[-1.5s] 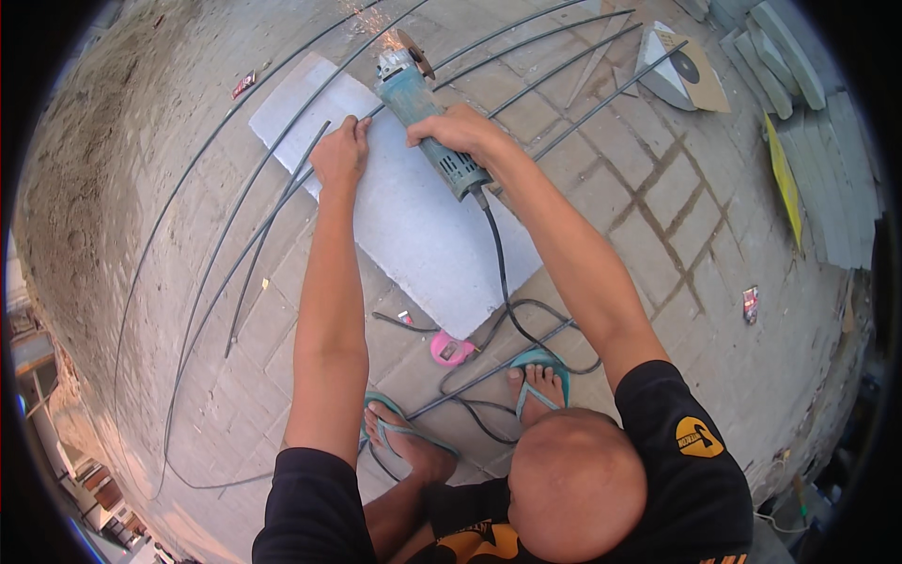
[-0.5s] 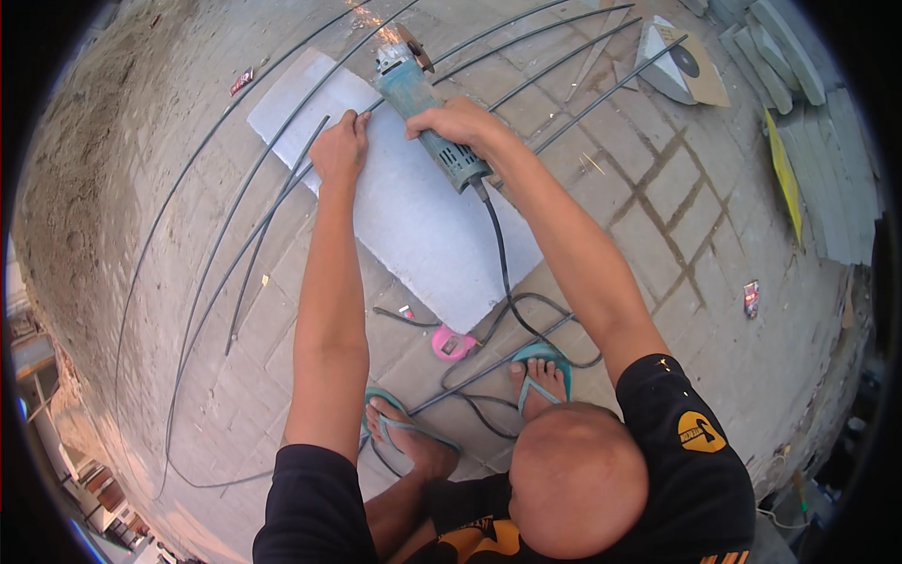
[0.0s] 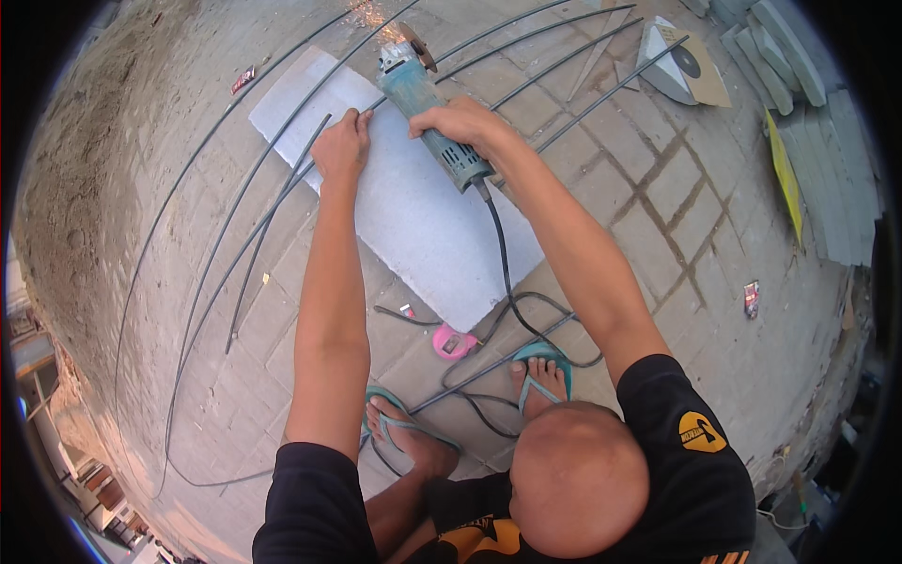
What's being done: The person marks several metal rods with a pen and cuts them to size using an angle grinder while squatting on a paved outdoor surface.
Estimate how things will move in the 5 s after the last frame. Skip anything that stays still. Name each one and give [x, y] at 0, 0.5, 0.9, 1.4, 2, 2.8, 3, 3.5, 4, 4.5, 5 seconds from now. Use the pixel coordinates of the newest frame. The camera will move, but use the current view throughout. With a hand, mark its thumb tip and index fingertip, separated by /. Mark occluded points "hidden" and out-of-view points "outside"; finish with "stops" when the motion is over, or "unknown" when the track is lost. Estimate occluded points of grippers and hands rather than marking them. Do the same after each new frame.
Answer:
teal angle grinder: [427, 111] [426, 112] [428, 111] [427, 112] [427, 111] [428, 113] [439, 106] [403, 156] [310, 262] [258, 316] [277, 347]
long steel rod: [259, 227] [260, 227] [260, 226] [260, 227] [259, 228] [255, 230] [263, 226] [179, 356] stops
left hand: [369, 113]/[355, 122] [368, 113]/[356, 122] [369, 113]/[355, 123] [369, 112]/[356, 122] [370, 113]/[356, 121] [370, 111]/[357, 120] [369, 115]/[359, 123] [460, 265]/[412, 227] [385, 313]/[330, 312] [390, 479]/[391, 467] unknown
right hand: [414, 133]/[435, 138] [413, 132]/[432, 137] [414, 133]/[434, 137] [413, 132]/[434, 137] [414, 132]/[433, 136] [415, 132]/[434, 137] [422, 126]/[441, 131] [392, 188]/[407, 187] [298, 292]/[315, 281] [277, 355]/[280, 315] [297, 378]/[296, 345]

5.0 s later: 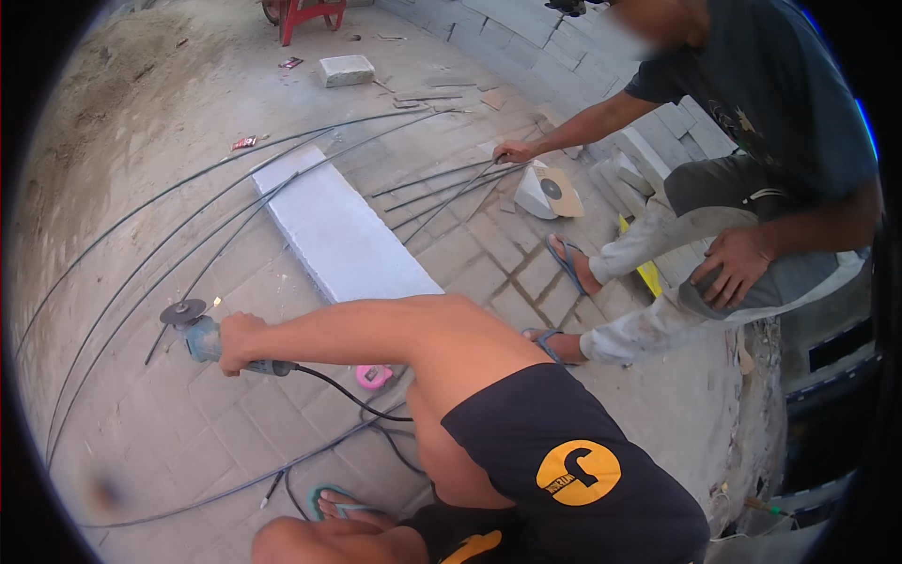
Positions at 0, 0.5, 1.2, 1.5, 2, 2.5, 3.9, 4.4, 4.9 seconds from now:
teal angle grinder: [225, 343] [215, 346] [227, 353] [233, 352] [242, 315] [225, 361] [530, 257] [554, 280] [545, 288]
right hand: [236, 375]/[240, 350] [227, 378]/[230, 353] [242, 385]/[242, 360] [250, 381]/[252, 355] [244, 343]/[258, 320] [239, 394]/[242, 367] [516, 272]/[542, 273] [534, 289]/[560, 297] [387, 402]/[375, 379]

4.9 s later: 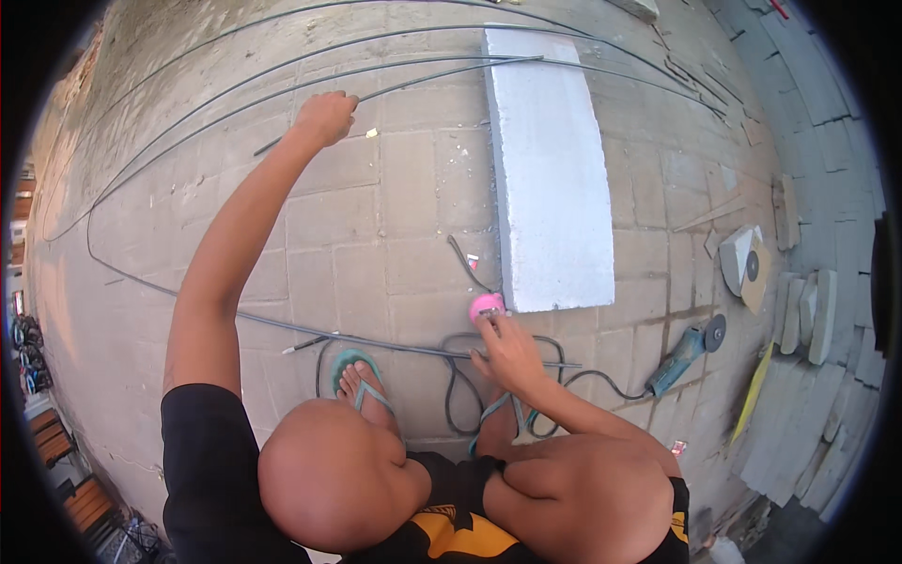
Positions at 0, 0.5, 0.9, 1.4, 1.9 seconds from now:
long steel rod: [317, 80] [317, 80] [343, 74] [297, 98] [266, 155]
long U-bent steel rod: [89, 226] [89, 226] [89, 226] [85, 245] [79, 269]
left hand: [356, 125]/[351, 117] [374, 61]/[370, 53] [374, 76]/[370, 76] [354, 91]/[357, 88] [351, 150]/[355, 147]
right hand: [483, 348]/[490, 321] [442, 385]/[438, 371] [454, 359]/[450, 345] [493, 342]/[504, 333] [584, 284]/[600, 282]

